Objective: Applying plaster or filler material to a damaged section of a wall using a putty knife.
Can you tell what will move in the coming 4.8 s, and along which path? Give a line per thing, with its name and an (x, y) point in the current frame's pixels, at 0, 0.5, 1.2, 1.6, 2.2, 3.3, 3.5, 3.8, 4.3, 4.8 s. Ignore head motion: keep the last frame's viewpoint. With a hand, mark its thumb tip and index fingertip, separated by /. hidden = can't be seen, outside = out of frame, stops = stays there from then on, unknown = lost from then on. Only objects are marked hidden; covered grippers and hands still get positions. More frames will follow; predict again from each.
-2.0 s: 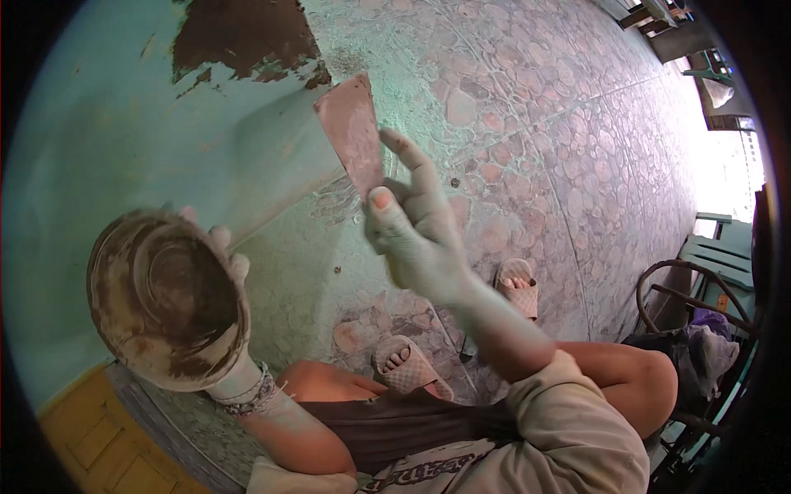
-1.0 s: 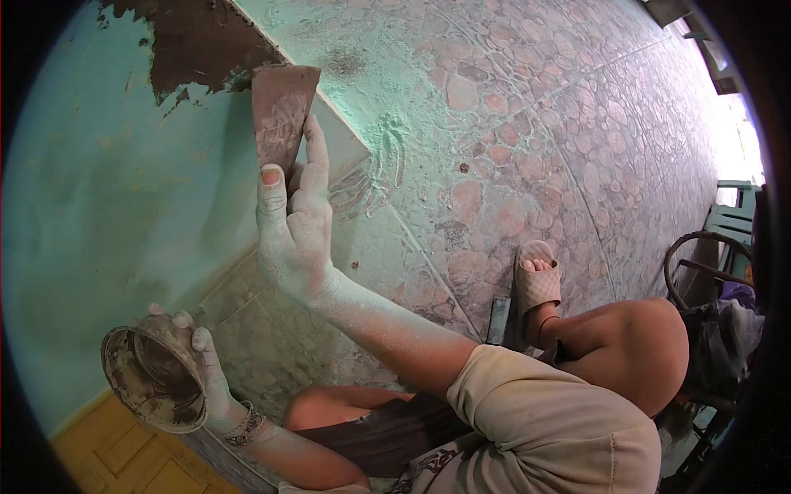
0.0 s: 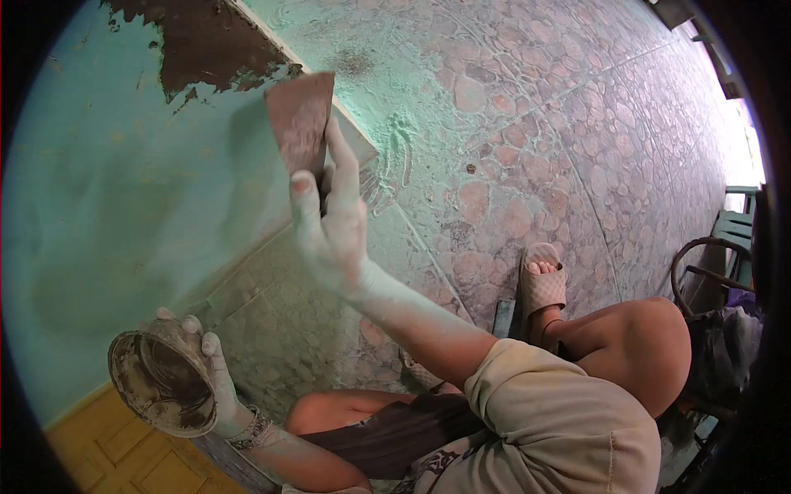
metal putty knife: (303, 126) (260, 164) (323, 83) (310, 105) (259, 151) (290, 108) (281, 112) (242, 176) (355, 95) (318, 109)
round tub of brown filler: (164, 379) (168, 378) (179, 385) (182, 387) (186, 386) (198, 388) (199, 388) (200, 388) (203, 379) (210, 369)
left hand: (140, 381)/(137, 319) (144, 383)/(138, 329) (153, 389)/(147, 330) (154, 393)/(149, 337) (158, 392)/(154, 338) (165, 402)/(166, 332) unknown
right hand: (290, 182)/(335, 126) (275, 201)/(303, 142) (360, 107)/(336, 103) (314, 150)/(331, 98) (264, 189)/(300, 134) (289, 170)/(319, 112) (267, 178)/(309, 114) (258, 230)/(283, 160) (363, 145)/(349, 113) (351, 164)/(345, 117)

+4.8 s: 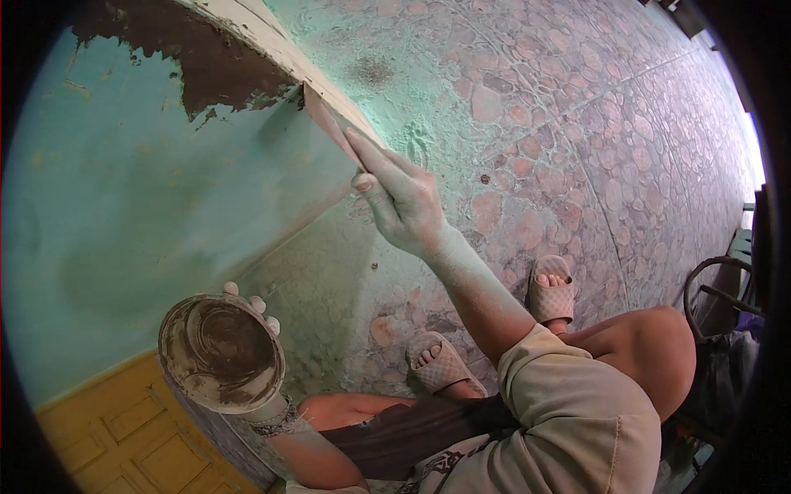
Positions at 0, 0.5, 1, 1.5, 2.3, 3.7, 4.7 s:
metal putty knife: (330, 123) (316, 135) (284, 139) (353, 110) (277, 218) (283, 116) (343, 110)
round tub of brown filler: (221, 353) (221, 360) (219, 362) (219, 364) (219, 369) (224, 399) (244, 341)
left hand: (180, 356)/(196, 293) (182, 361)/(198, 295) (179, 360)/(201, 302) (179, 365)/(202, 301) (181, 362)/(196, 305) (187, 403)/(187, 343) (202, 353)/(221, 279)
right hand: (360, 176)/(356, 131) (325, 190)/(338, 138) (282, 201)/(303, 151) (343, 180)/(359, 129) (298, 269)/(305, 217) (270, 187)/(298, 135) (397, 141)/(372, 110)

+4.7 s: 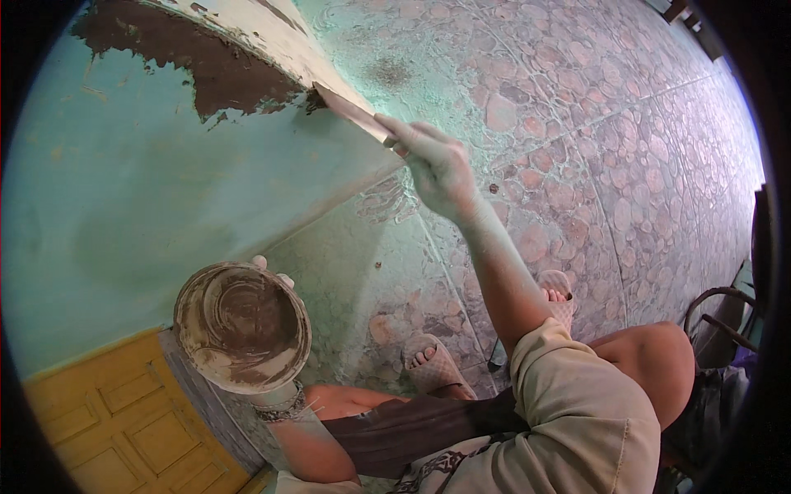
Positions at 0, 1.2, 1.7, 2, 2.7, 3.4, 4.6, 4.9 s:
metal putty knife: (353, 114) (358, 130) (360, 112) (363, 114) (366, 112) outside outside outside
round tub of brown filler: (242, 327) (252, 312) (249, 317) (247, 318) (255, 291) (299, 269) (304, 269) (306, 266)
left hand: (202, 335)/(226, 268) (207, 299)/(234, 246) (208, 307)/(234, 248) (204, 307)/(242, 247) (213, 276)/(265, 222) (250, 257)/(286, 217) (250, 258)/(288, 228) (252, 251)/(291, 222)
right hand: (405, 147)/(381, 116) (414, 170)/(384, 134) (438, 139)/(399, 109) (448, 143)/(406, 112) (438, 126)/(402, 102) outside outside outside

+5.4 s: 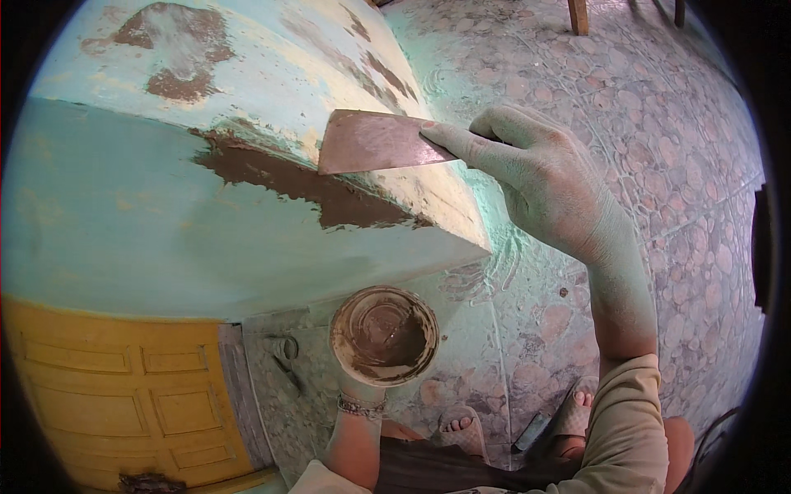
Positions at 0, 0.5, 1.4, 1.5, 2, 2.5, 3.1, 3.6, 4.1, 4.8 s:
metal putty knife: (383, 142) (415, 169) (448, 186) (450, 185) (477, 208) (441, 185) (431, 177) (461, 179) (486, 171) (448, 178)
round tub of brown filler: (384, 336) (389, 333) (373, 343) (362, 347) (351, 358) stops
left hand: (335, 312)/(381, 291) (338, 317)/(393, 287) (324, 329)/(377, 294) (318, 336)/(362, 299) (306, 346)/(344, 310) (304, 343)/(347, 312) (305, 345)/(337, 312) (307, 340)/(340, 309) (307, 339)/(341, 308) (304, 345)/(337, 312)
right hand: (498, 163)/(432, 129) (512, 183)/(458, 160) (495, 238)/(486, 194) (484, 239)/(483, 195) (479, 266)/(495, 225) (448, 234)/(476, 195) (450, 217)/(468, 185) (470, 225)/(498, 194) (486, 219)/(514, 192) (467, 220)/(496, 190)

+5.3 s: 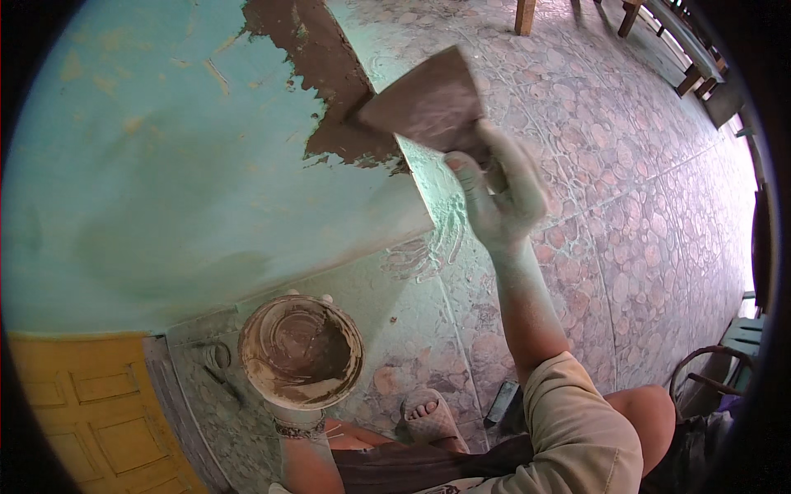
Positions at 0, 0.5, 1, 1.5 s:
metal putty knife: (433, 107) (410, 113) (397, 116) (443, 102)
right hand: (450, 155)/(481, 120) (441, 156)/(467, 117) (433, 158)/(455, 122) (454, 147)/(482, 114)

